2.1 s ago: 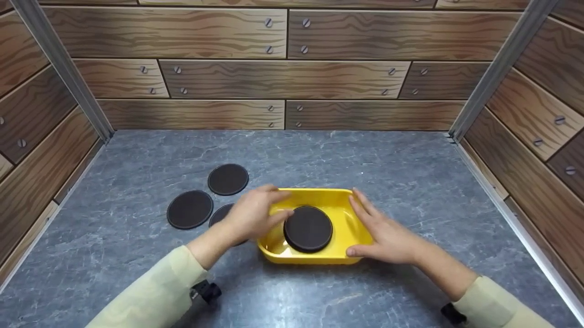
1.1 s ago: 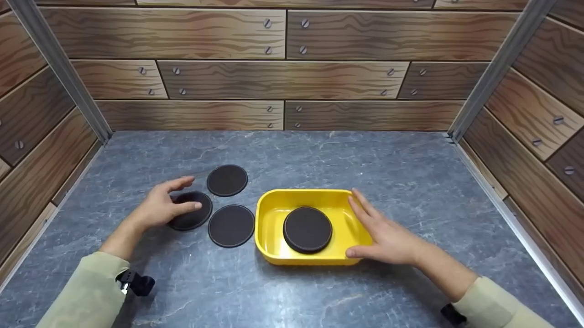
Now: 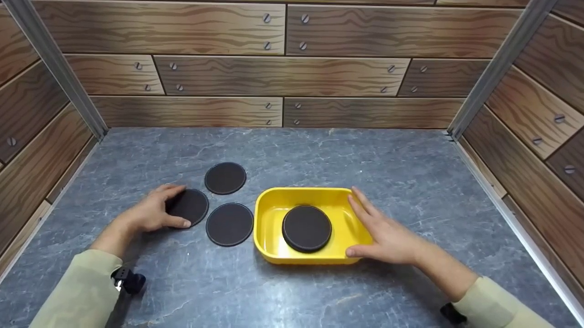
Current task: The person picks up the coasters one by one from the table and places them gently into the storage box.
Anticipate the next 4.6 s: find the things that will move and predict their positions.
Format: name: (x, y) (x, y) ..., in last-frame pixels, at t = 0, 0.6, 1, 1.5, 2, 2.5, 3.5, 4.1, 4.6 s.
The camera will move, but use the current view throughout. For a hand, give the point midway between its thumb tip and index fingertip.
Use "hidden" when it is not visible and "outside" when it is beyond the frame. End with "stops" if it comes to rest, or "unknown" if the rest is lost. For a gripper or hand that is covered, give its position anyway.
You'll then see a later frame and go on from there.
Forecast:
round black coaster: (186, 209) (186, 208) (186, 207) (184, 207) (180, 208) (181, 202) (220, 183) (264, 190) (289, 202)
left hand: (201, 207) (202, 208) (202, 207) (199, 204) (197, 203) (198, 198) (228, 181) (272, 188) (297, 199)

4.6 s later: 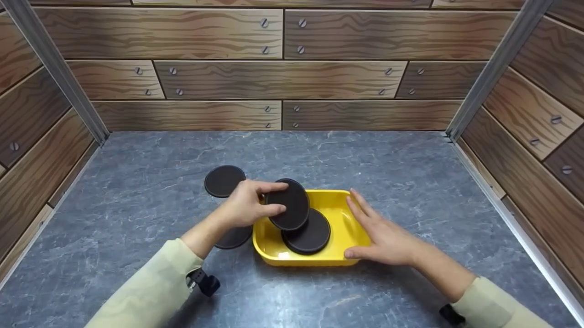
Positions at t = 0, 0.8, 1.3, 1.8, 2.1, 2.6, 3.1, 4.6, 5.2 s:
round black coaster: (287, 204) (301, 218) (305, 223) (306, 229) stops
left hand: (295, 201) (311, 213) (314, 220) (299, 201) (269, 188) (240, 203) (235, 215) (239, 224) (238, 223)

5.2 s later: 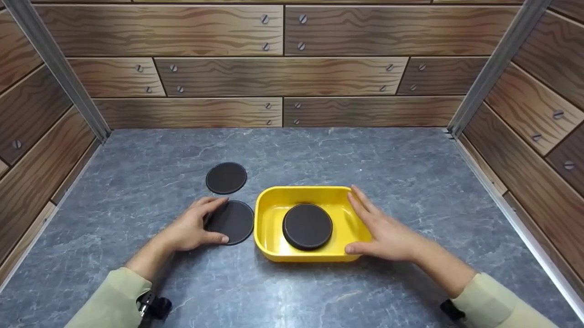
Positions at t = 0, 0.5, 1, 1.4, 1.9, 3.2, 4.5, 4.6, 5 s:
round black coaster: (230, 222) (230, 221) (231, 221) (226, 216) (224, 212) (277, 201) (305, 217) stops
left hand: (239, 220) (239, 217) (240, 216) (238, 215) (231, 204) (284, 193) (312, 209) stops

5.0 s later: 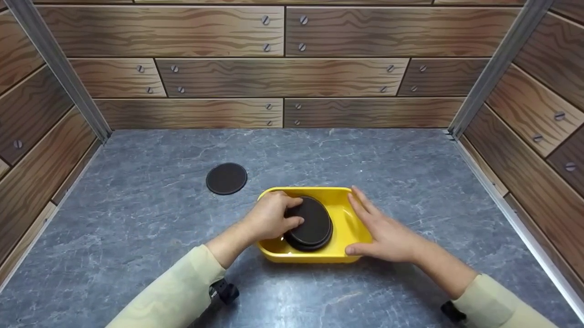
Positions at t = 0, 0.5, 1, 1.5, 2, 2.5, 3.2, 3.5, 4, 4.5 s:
left hand: (312, 213) (311, 216) (282, 177) (240, 163) (235, 169) (235, 176) (237, 178) (234, 175) (227, 176) (225, 175)

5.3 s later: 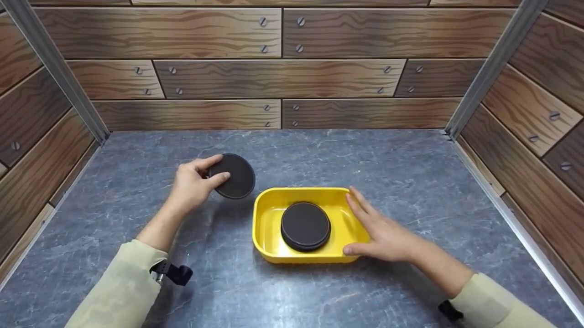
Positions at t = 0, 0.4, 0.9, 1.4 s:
round black coaster: (232, 176) (254, 183) (287, 200) (301, 211)
left hand: (237, 170) (259, 175) (293, 191) (309, 201)

